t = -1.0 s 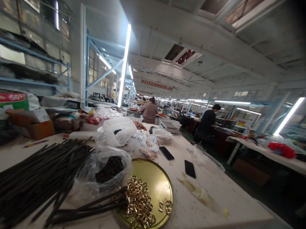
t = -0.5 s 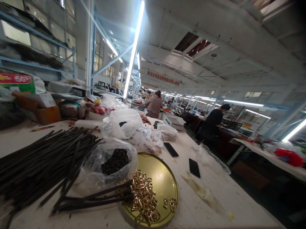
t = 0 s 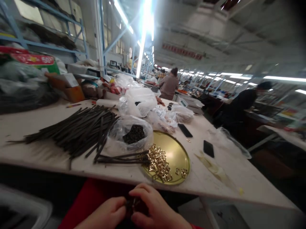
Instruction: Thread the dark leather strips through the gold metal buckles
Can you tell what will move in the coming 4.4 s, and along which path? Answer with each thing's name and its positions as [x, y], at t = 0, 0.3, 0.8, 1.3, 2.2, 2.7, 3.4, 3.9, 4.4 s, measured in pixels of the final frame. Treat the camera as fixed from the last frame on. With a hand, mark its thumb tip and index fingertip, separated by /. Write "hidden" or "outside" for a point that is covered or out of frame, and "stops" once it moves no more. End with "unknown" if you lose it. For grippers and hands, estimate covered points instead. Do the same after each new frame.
dark leather strip with gold buckle: [133, 205] outside [132, 159] [123, 157] stops
dark leather strip: hidden hidden hidden [95, 130] [110, 217] [102, 202] [109, 174] [105, 176] [101, 184]
left hand: [129, 211]/[133, 218] outside [126, 154]/[126, 155] [98, 137]/[99, 137] [127, 198]/[135, 192] [126, 176]/[129, 175] [121, 160]/[124, 158] [120, 158]/[123, 158] [118, 162]/[121, 163]
right hand: [131, 224]/[126, 198] outside/[128, 227] [144, 155]/[144, 151] [143, 156]/[142, 150] [143, 158]/[139, 166] [135, 155]/[134, 155] [135, 136]/[133, 135] stops

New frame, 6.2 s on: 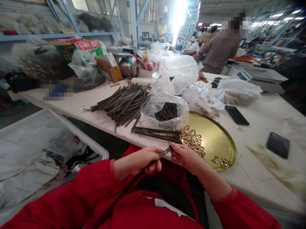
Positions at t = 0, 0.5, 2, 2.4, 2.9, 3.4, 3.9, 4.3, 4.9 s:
dark leather strip: [132, 182] [134, 176] [149, 156] [151, 151] [147, 150] [141, 152] [148, 153] [148, 153] [145, 153]
gold metal buckle: hidden hidden [172, 146] [167, 149] [162, 145] [164, 148] [166, 147] [164, 148] [165, 145]
small dark leather loop: [170, 148] [163, 151] hidden hidden hidden hidden hidden hidden hidden
left hand: [158, 161]/[168, 156] [162, 155]/[164, 146] [170, 143]/[167, 148] [165, 145]/[164, 147] [160, 141]/[160, 144] [164, 150]/[164, 150] [163, 148]/[163, 150] [161, 149]/[161, 152] [159, 148]/[162, 152]
right hand: [171, 144]/[173, 152] [162, 150]/[160, 154] [172, 148]/[174, 148] [166, 146]/[167, 145] [167, 142]/[162, 148] [165, 148]/[164, 146] [164, 150]/[166, 148] [162, 153]/[162, 147] [167, 145]/[168, 141]

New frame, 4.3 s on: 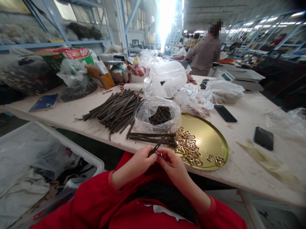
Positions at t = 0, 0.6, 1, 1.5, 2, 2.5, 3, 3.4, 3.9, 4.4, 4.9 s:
dark leather strip: [143, 160] [140, 160] [140, 170] [141, 170] [139, 170] [139, 174] [137, 175] [139, 173] [141, 171] [141, 175] [141, 177]
gold metal buckle: [159, 153] [160, 151] [158, 159] [158, 161] [157, 161] [157, 164] [156, 164] [156, 165] [158, 163] [157, 164] [158, 165]
left hand: [157, 155]/[157, 157] [154, 154]/[158, 158] [158, 163]/[159, 164] [161, 161]/[159, 165] [160, 160]/[158, 165] [160, 164]/[158, 170] [159, 164]/[156, 171] [159, 166]/[155, 173] [158, 163]/[155, 171] [158, 168]/[157, 174] [154, 173]/[158, 176]
right hand: [157, 159]/[157, 153] [162, 151]/[162, 146] [159, 158]/[158, 157] [162, 159]/[161, 160] [159, 160]/[160, 162] [160, 162]/[161, 164] [169, 166]/[160, 165] [157, 170]/[159, 170] [159, 163]/[161, 164] [162, 165]/[160, 168] [165, 169]/[160, 168]

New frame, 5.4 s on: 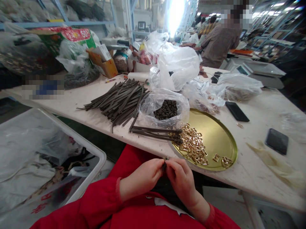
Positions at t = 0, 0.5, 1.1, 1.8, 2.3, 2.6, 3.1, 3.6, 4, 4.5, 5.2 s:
dark leather strip: [144, 175] [137, 174] [132, 170] [133, 166] [132, 167] [132, 169] [147, 176] [157, 162] [158, 150] [152, 143] [148, 147]
gold metal buckle: [166, 160] [168, 163] [166, 160] [165, 163] [166, 165] [167, 164] [163, 161] [172, 155] [170, 145] [164, 137] [166, 135]
small dark leather loop: hidden hidden hidden hidden hidden hidden hidden hidden hidden [173, 112] [168, 134]
left hand: [163, 168]/[167, 174] [166, 167]/[164, 172] [164, 164]/[161, 166] [163, 167]/[161, 167] [161, 167]/[160, 167] [162, 166]/[164, 164] [161, 162]/[165, 158] [168, 158]/[176, 155] [169, 147]/[170, 150] [165, 136]/[165, 140] [167, 138]/[169, 141]
right hand: [169, 165]/[165, 162] [171, 164]/[170, 164] [169, 162]/[166, 159] [167, 163]/[162, 162] [167, 164]/[163, 163] [168, 163]/[163, 161] [164, 161]/[164, 158] [172, 150]/[171, 144] [171, 141]/[168, 139] [173, 113]/[172, 112] [170, 136]/[165, 130]

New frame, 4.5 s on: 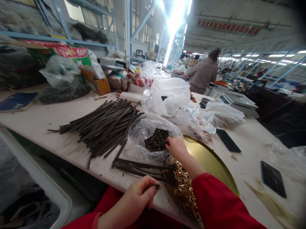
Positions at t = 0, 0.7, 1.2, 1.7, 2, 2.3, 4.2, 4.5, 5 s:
dark leather strip: [140, 196] [131, 227] outside outside outside outside outside outside outside
gold metal buckle: [157, 186] [161, 195] [165, 208] [159, 210] [159, 204] [159, 209] outside outside outside
small dark leather loop: [167, 142] [163, 195] [162, 212] [155, 219] [153, 210] [153, 212] outside outside outside
left hand: [158, 187]/[158, 190] [161, 201]/[163, 203] [162, 212]/[162, 190] outside/[161, 186] [154, 217]/[158, 181] [152, 218]/[155, 182] outside outside outside
right hand: [167, 143]/[166, 142] [165, 201]/[158, 188] [172, 223]/[163, 202] [160, 214]/[151, 196] [158, 211]/[151, 196] [160, 217]/[155, 199] outside outside outside

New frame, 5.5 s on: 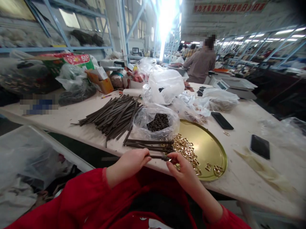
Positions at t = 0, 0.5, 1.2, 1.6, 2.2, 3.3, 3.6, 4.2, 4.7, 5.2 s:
dark leather strip: [139, 157] [153, 142] [147, 141] stops
dark leather strip: hidden [128, 128] [141, 115] [146, 151] [133, 190] [135, 151] [132, 154] [132, 176] [142, 185] [140, 183]
gold metal buckle: [174, 160] [172, 143] [168, 146] hidden hidden hidden hidden hidden hidden hidden
small dark leather loop: hidden hidden hidden hidden hidden [156, 123] [155, 123] [160, 148] [163, 155] [162, 153]
left hand: [150, 158]/[149, 159] [143, 135]/[143, 135] [127, 129]/[131, 122] [126, 163]/[136, 151] [146, 178]/[148, 181] [145, 141]/[147, 140] [143, 141]/[147, 139] [146, 159]/[154, 155] [155, 163]/[160, 158] [155, 161]/[160, 156]
right hand: [167, 161]/[166, 157] [167, 147]/[169, 136] [168, 151]/[166, 144] [164, 153]/[159, 153] [159, 155]/[157, 163] [157, 124]/[156, 122] [157, 123]/[154, 122] [161, 145]/[158, 142] [165, 156]/[162, 150] [163, 151]/[161, 149]

